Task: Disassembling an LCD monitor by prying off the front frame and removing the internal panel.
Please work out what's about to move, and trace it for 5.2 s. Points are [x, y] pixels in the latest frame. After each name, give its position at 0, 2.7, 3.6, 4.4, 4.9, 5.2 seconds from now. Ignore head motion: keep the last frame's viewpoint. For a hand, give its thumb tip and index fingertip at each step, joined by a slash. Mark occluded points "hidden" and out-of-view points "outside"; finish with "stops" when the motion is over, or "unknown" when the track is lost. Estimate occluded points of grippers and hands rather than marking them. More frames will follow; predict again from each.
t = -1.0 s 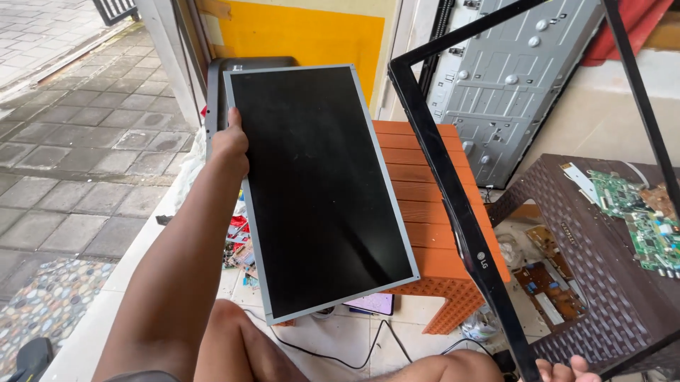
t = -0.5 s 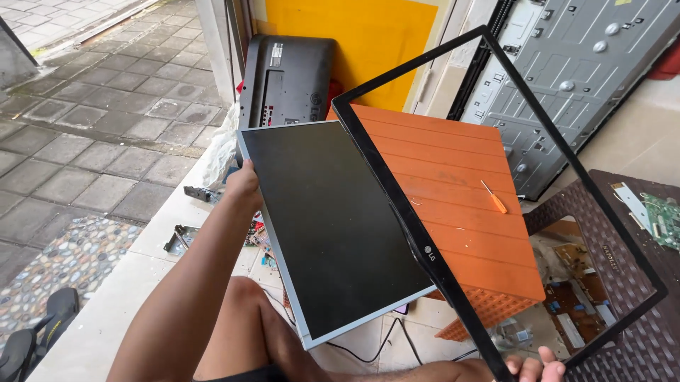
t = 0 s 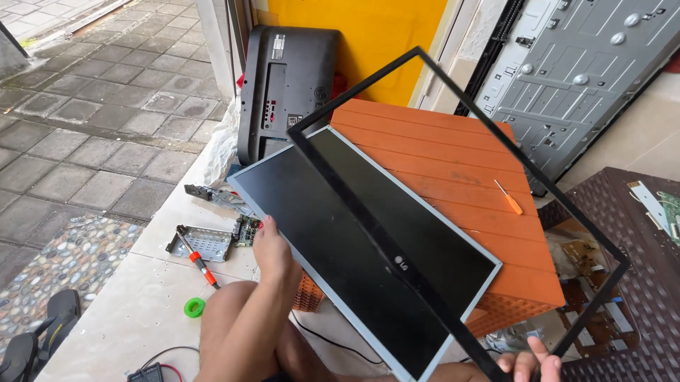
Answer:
LCD panel with silver metal back: [363, 250] [377, 241] [386, 198] [454, 168] [458, 162] [459, 161]
black LG monitor front frame: [457, 223] [375, 241] [386, 198] [462, 149] [466, 141] [468, 140]
left hand: [262, 219]/[278, 217] [249, 206]/[262, 214] [281, 118]/[276, 113] [335, 59]/[339, 76] [339, 50]/[340, 67] [339, 50]/[342, 68]
right hand: [558, 363]/[533, 340] [487, 332]/[489, 302] [538, 311]/[510, 283] [573, 229]/[594, 238] [583, 210]/[598, 226] [583, 209]/[597, 225]

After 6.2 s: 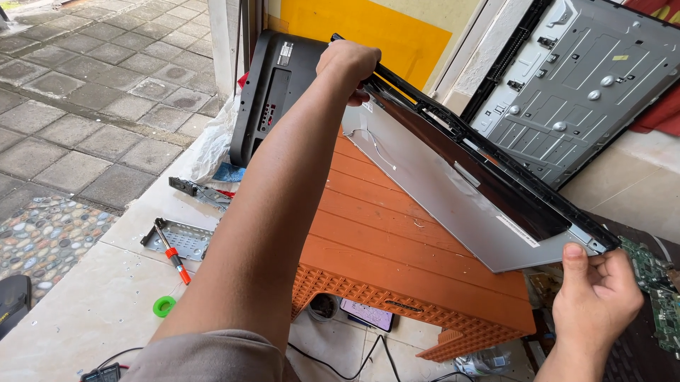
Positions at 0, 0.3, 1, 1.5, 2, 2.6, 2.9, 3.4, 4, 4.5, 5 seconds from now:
LCD panel with silver metal back: [463, 186] [463, 185] [469, 184] [477, 173] [482, 167] [488, 165] [489, 165] [489, 163] [491, 161] [475, 182] [482, 85]
black LG monitor front frame: [474, 168] [474, 167] [484, 163] [497, 152] [505, 147] [512, 146] [513, 146] [513, 145] [514, 138] [540, 177] outside
left hand: [365, 63]/[363, 81] [367, 62]/[364, 80] [367, 33]/[361, 65] [407, 41]/[372, 16] [417, 67]/[404, 38] [419, 81]/[408, 35] [421, 80]/[409, 33] [419, 79]/[408, 33] [459, 110]/[455, 66] [486, 171]/[464, 136] [396, 12]/[358, 29]
right hand: [569, 244]/[579, 263] [569, 244]/[579, 261] [578, 234]/[593, 245] [605, 212]/[607, 211] [609, 207]/[610, 203] [619, 199]/[619, 199] [619, 202]/[619, 199] [621, 200]/[618, 199] [624, 211]/[626, 212] outside outside

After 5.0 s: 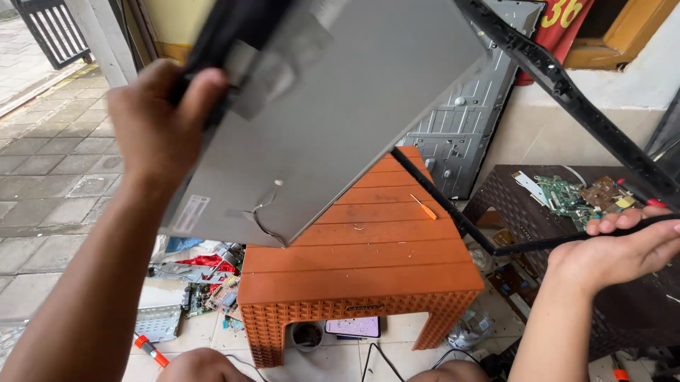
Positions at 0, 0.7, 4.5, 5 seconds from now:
LCD panel with silver metal back: [313, 106] [295, 201] [274, 290] [279, 297]
black LG monitor front frame: [515, 122] [429, 150] [416, 191] [450, 161]
left hand: [218, 76]/[196, 96] [193, 221]/[227, 220] [221, 305]/[227, 298] [213, 269]/[215, 260]
right hand: outside/[652, 217] [564, 230]/[538, 225] [536, 170]/[530, 172] unknown

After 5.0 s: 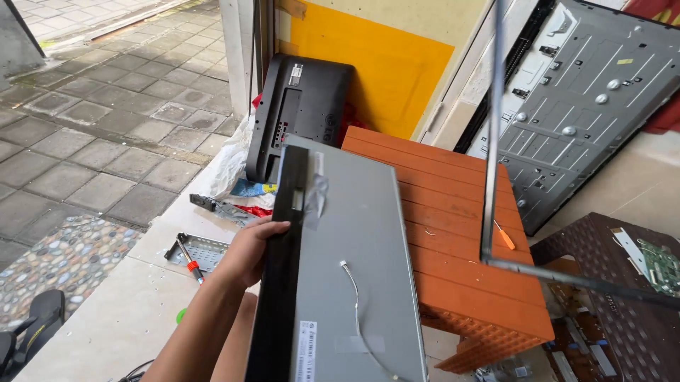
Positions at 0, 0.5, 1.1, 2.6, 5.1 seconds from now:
LCD panel with silver metal back: [340, 271] [347, 275] [364, 271] [414, 164] [364, 228]
black LG monitor front frame: [558, 186] [626, 159] [399, 265] outside hidden
left hand: [288, 225]/[288, 217] [327, 197]/[333, 204] [337, 199]/[330, 194] [316, 109]/[313, 102] [475, 190]/[465, 186]

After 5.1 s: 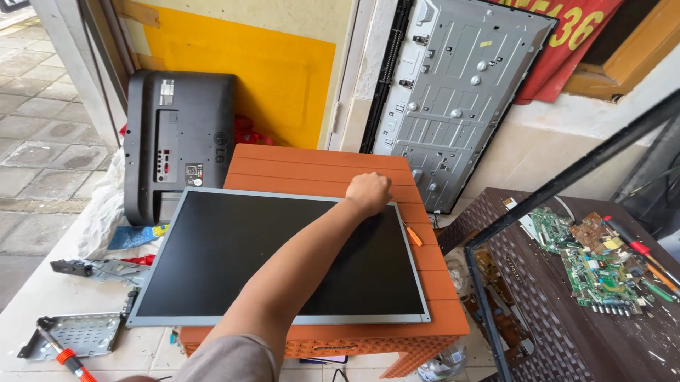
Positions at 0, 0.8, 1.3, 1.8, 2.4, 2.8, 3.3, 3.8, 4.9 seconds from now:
LCD panel with silver metal back: [287, 255] [298, 258] [298, 247] [283, 265] [269, 291] stops
black LG monitor front frame: hidden [303, 260] [302, 247] [285, 267] [272, 295] [273, 290] [279, 290] [280, 290] [270, 306]
left hand: [392, 194]/[382, 192] [169, 263]/[168, 250] [180, 258]/[175, 252] [165, 265]/[167, 271] [125, 310]/[140, 307] [106, 357]/[125, 354] [152, 371]/[124, 328] outside/[217, 356] [92, 377]/[91, 352]

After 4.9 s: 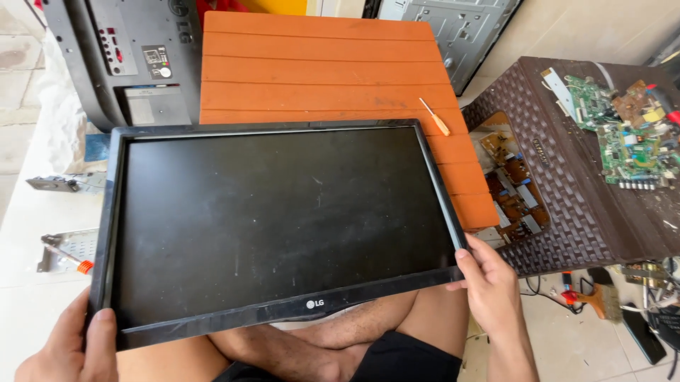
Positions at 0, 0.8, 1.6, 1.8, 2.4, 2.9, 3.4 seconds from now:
LCD panel with silver metal back: [282, 220] [282, 220] [282, 217] [287, 215] [309, 219] [338, 149] [322, 107]
black LG monitor front frame: [282, 221] [291, 200] [284, 221] [289, 219] [315, 215] [340, 138] [322, 98]
left hand: [102, 317]/[90, 293] [83, 348]/[61, 315] [93, 285]/[116, 283] [111, 217]/[129, 217] [139, 145]/[153, 153] outside outside
right hand: [461, 254]/[459, 236] [473, 268]/[481, 241] [462, 240]/[463, 214] [458, 238]/[457, 210] [460, 230]/[455, 214] [539, 172]/[529, 153] [485, 117]/[483, 100]

